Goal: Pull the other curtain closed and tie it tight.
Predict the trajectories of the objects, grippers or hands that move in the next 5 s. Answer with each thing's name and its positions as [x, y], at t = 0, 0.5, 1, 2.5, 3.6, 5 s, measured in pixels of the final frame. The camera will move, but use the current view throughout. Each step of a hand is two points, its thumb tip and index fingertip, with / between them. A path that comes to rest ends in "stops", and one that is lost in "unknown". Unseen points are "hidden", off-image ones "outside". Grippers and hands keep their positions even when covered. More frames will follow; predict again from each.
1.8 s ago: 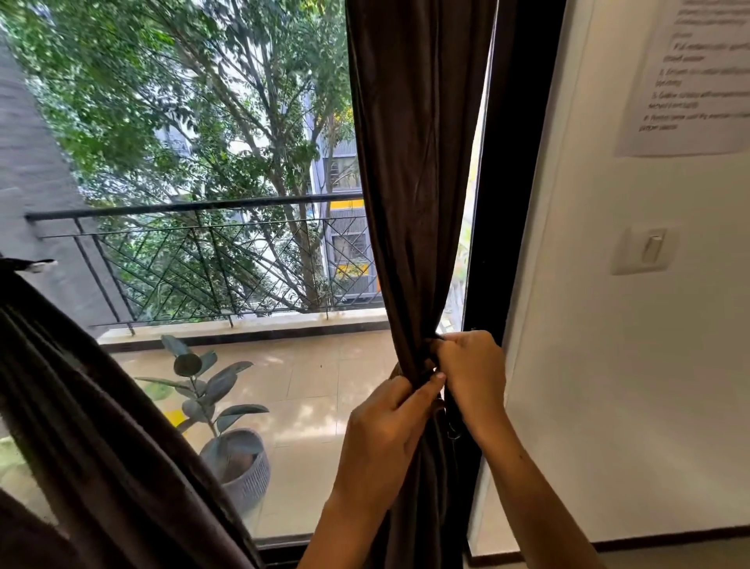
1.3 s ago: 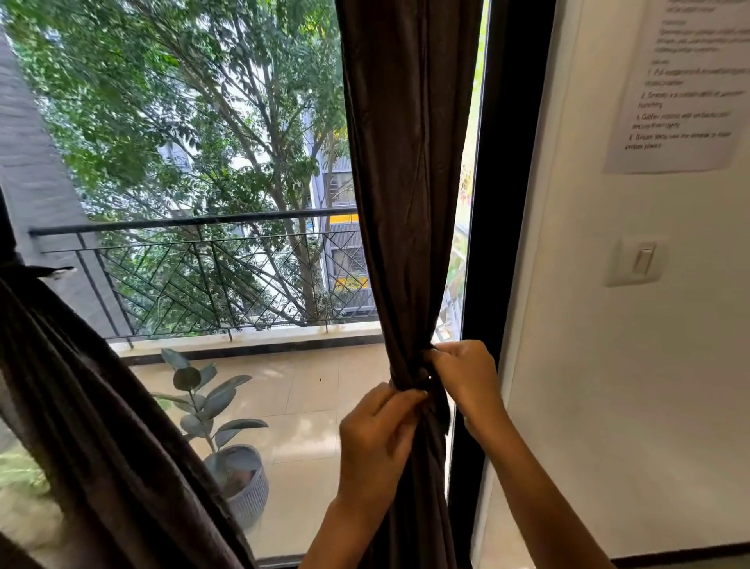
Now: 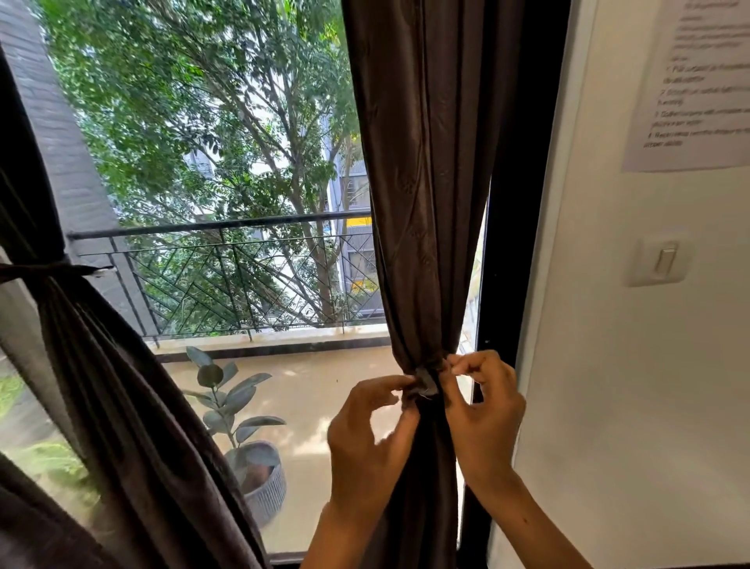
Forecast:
dark brown curtain: [427, 267] [429, 261] [444, 252] [424, 274] [421, 263] [443, 273]
dark brown fabric tieback: [424, 382] [422, 378] [439, 364] [412, 389] [412, 377] [433, 386]
left hand: [408, 390]/[408, 373] [406, 378]/[406, 349] [431, 355]/[429, 347] [401, 368]/[413, 381] [399, 375]/[400, 357] [416, 371]/[422, 376]
right hand: [443, 364]/[450, 362] [438, 376]/[433, 338] [450, 368]/[450, 337] [426, 379]/[420, 371] [429, 382]/[431, 360] [445, 378]/[448, 375]

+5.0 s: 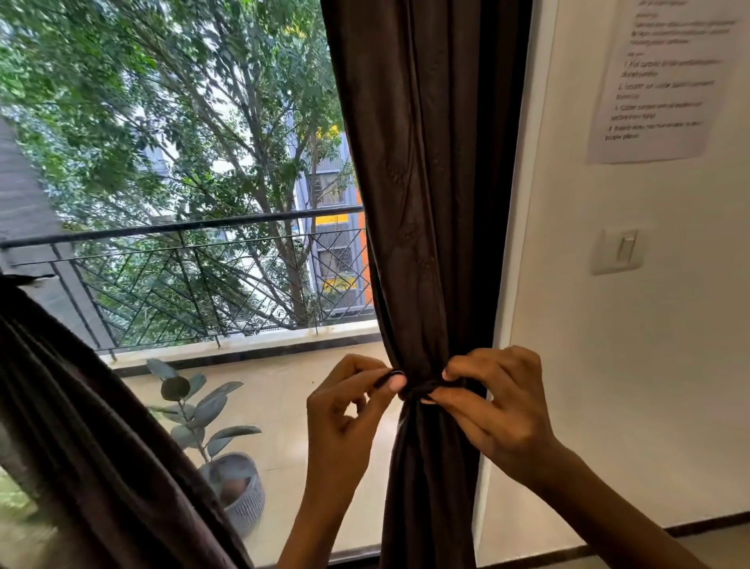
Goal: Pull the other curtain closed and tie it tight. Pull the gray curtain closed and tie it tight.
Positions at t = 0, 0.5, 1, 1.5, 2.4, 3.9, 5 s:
dark brown curtain: [424, 270] [401, 257] [396, 247] [393, 232] hidden hidden hidden
dark brown fabric tieback: [420, 388] [399, 374] [400, 362] [394, 345] hidden hidden hidden
left hand: [401, 374]/[407, 378] [326, 341]/[330, 341] [384, 356]/[370, 358] [346, 346]/[337, 350] outside outside outside
right hand: [431, 379]/[434, 376] [448, 384]/[451, 389] [423, 374]/[409, 341] [438, 346]/[436, 346] outside outside outside

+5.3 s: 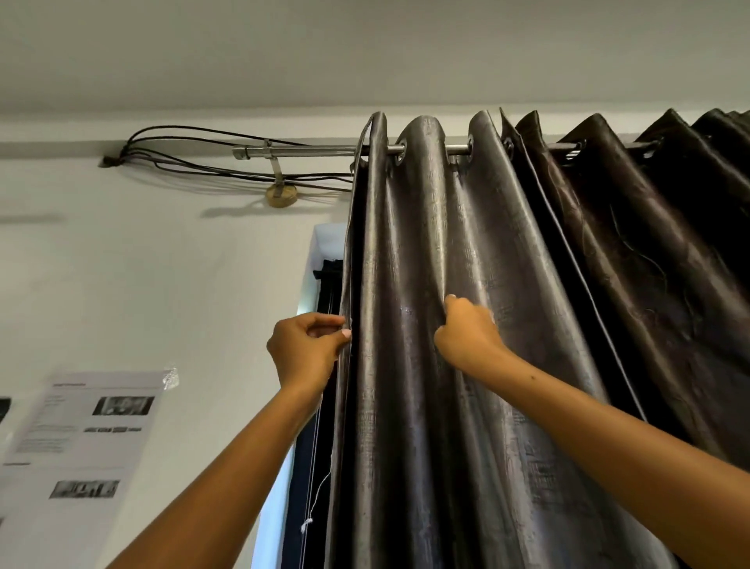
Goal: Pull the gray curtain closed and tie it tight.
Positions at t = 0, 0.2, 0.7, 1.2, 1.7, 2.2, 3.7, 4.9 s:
gray textured curtain: [436, 370] [443, 386] [432, 400] [452, 348] [450, 321] [376, 324] [371, 311] [395, 326]
left hand: [351, 333]/[344, 319] [357, 329]/[347, 310] [351, 282]/[346, 300] [394, 293]/[385, 291] [392, 294]/[385, 290] [318, 295]/[313, 288] [307, 251]/[306, 235] [353, 290]/[349, 280]
right hand: [453, 328]/[445, 318] [422, 326]/[410, 313] [380, 320]/[368, 326] [450, 283]/[464, 284] [538, 272]/[517, 275] [340, 263]/[337, 265] [404, 196]/[398, 192] [427, 285]/[439, 290]

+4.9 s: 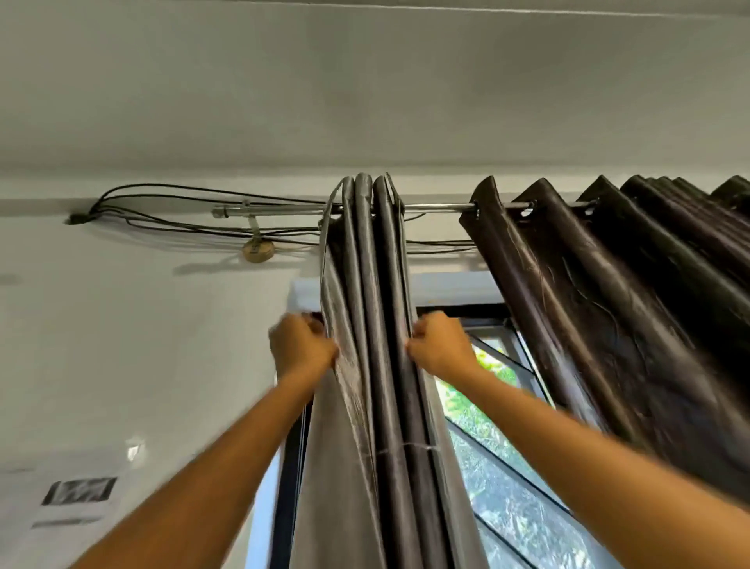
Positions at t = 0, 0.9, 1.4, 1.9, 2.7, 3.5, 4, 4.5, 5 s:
gray textured curtain: [381, 387] outside outside outside outside outside outside outside outside
left hand: [338, 353]/[334, 344] outside outside outside unknown
right hand: [409, 343]/[421, 349] outside unknown

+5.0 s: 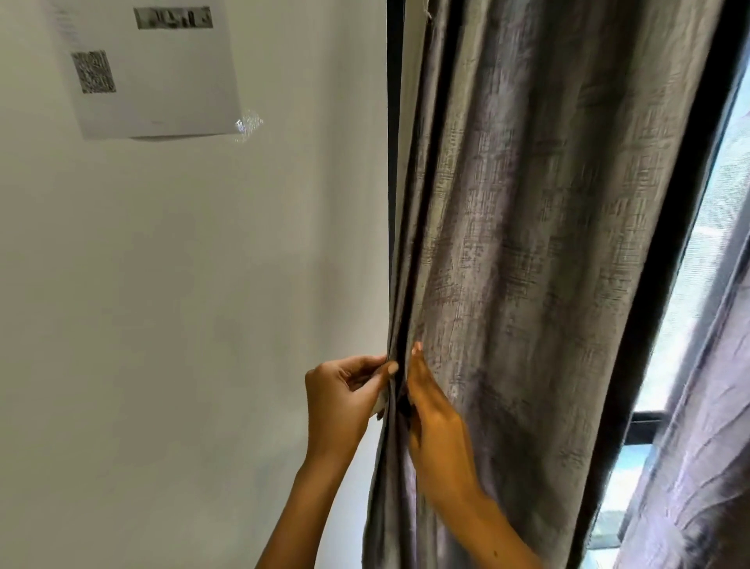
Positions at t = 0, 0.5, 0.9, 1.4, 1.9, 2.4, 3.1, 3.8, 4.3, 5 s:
gray textured curtain: [510, 287] [507, 298] [494, 303] [505, 306] [508, 300] [507, 304] [508, 304] [511, 304] [491, 296] [537, 293]
left hand: [397, 365]/[392, 355] [386, 359]/[380, 348] [384, 357]/[379, 347] [400, 369]/[392, 345] [398, 358]/[393, 349] [409, 362]/[404, 346] [404, 354]/[403, 348] [439, 377]/[423, 346] [395, 356]/[388, 349] [443, 369]/[441, 356]
right hand: [402, 406]/[403, 349] [410, 362]/[492, 314] [409, 361]/[419, 329] [401, 401]/[407, 340] [437, 353]/[551, 325] [429, 388]/[432, 332] [449, 356]/[489, 331] [405, 397]/[405, 361] [435, 338]/[476, 302] [433, 419]/[428, 360]

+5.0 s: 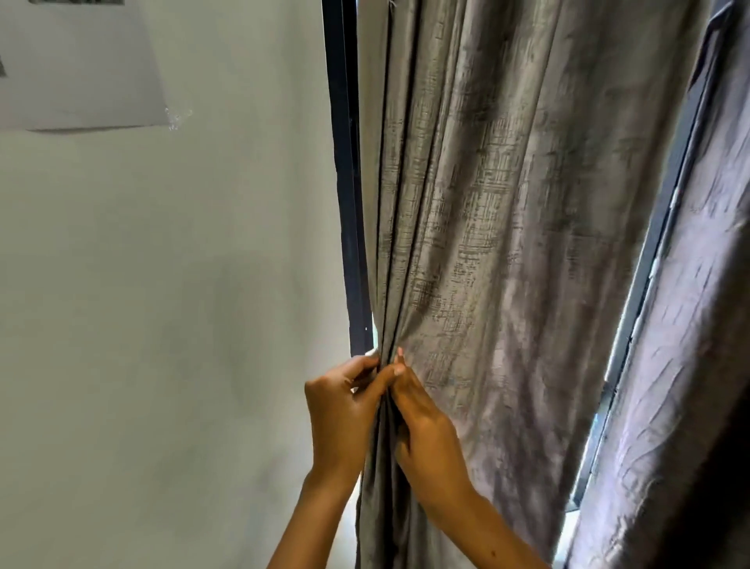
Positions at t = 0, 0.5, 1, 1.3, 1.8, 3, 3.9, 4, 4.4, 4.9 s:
gray textured curtain: [486, 282] [475, 288] [469, 295] [474, 296] [428, 292] [426, 203] [462, 247] [461, 246] [441, 258] [435, 260]
left hand: [400, 364]/[397, 352] [394, 358]/[387, 347] [399, 369]/[395, 352] [394, 358]/[389, 356] [392, 358]/[387, 352] [413, 359]/[406, 363] [430, 358]/[424, 355] [428, 357]/[421, 351] [436, 363]/[429, 351] [432, 356]/[397, 340]
right hand: [394, 415]/[386, 356] [429, 345]/[435, 316] [399, 386]/[396, 353] [398, 381]/[399, 340] [444, 362]/[436, 359] [437, 208]/[436, 202] [446, 387]/[445, 345] [473, 355]/[521, 310] [455, 377]/[442, 343] [446, 413]/[421, 401]

